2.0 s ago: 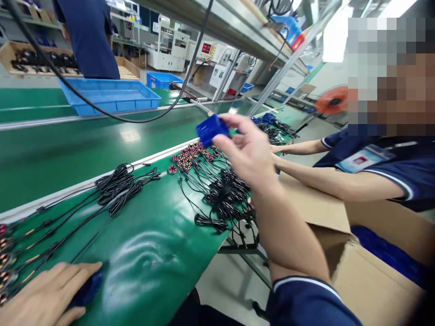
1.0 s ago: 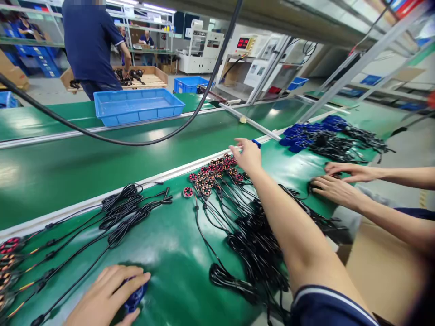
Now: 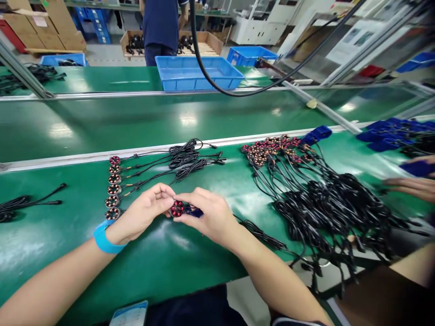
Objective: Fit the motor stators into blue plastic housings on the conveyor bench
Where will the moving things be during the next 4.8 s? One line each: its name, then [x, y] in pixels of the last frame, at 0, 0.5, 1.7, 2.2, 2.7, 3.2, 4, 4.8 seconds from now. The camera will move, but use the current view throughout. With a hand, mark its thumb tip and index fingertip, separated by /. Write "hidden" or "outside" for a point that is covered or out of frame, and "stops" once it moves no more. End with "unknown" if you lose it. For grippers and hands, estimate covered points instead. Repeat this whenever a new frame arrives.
blue plastic housing: [190, 211] [188, 214] [170, 217] [172, 216] [172, 216] [169, 211] [166, 208] [165, 208]
motor stator with black cable: [177, 208] [180, 212] [176, 217] [177, 216] [175, 215] [171, 210] [165, 208] [164, 208]
left hand: [175, 198]/[175, 198] [177, 204]/[173, 191] [178, 233]/[174, 198] [178, 230]/[173, 204] [175, 228]/[174, 205] [174, 222]/[171, 210] [170, 215]/[162, 205] [167, 213]/[161, 206]
right hand: [174, 219]/[175, 200] [177, 218]/[179, 202] [189, 230]/[181, 203] [188, 223]/[180, 205] [186, 229]/[177, 198] [190, 204]/[184, 199] [173, 208]/[172, 208] [173, 213]/[167, 207]

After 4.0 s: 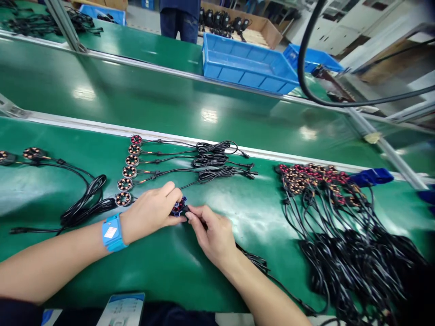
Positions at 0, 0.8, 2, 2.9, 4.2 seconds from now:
left hand: [181, 216]/[175, 203] [179, 213]/[175, 204] [177, 212]/[175, 199] [180, 215]/[179, 206] [170, 215]/[171, 186]
right hand: [190, 213]/[187, 212] [190, 219]/[183, 210] [188, 218]/[181, 209] [182, 211]/[178, 201] [180, 211]/[180, 199]

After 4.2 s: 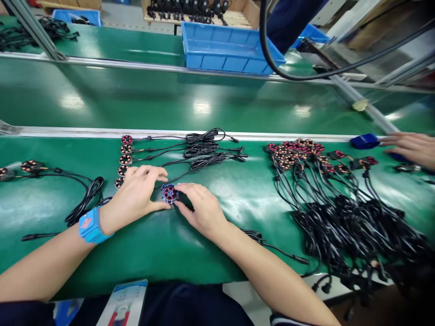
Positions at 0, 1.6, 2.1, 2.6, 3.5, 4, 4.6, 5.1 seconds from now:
blue plastic housing: [169, 194] outside hidden hidden hidden hidden hidden [359, 146]
motor stator with black cable: [31, 167] [31, 167] [31, 167] [31, 167] [34, 171] [52, 173] [107, 226] [129, 210]
motor stator with black cable: [3, 173] [3, 173] [3, 173] [3, 173] [24, 183] [49, 188] [107, 241] [131, 225]
right hand: [177, 200]/[174, 189] outside unknown

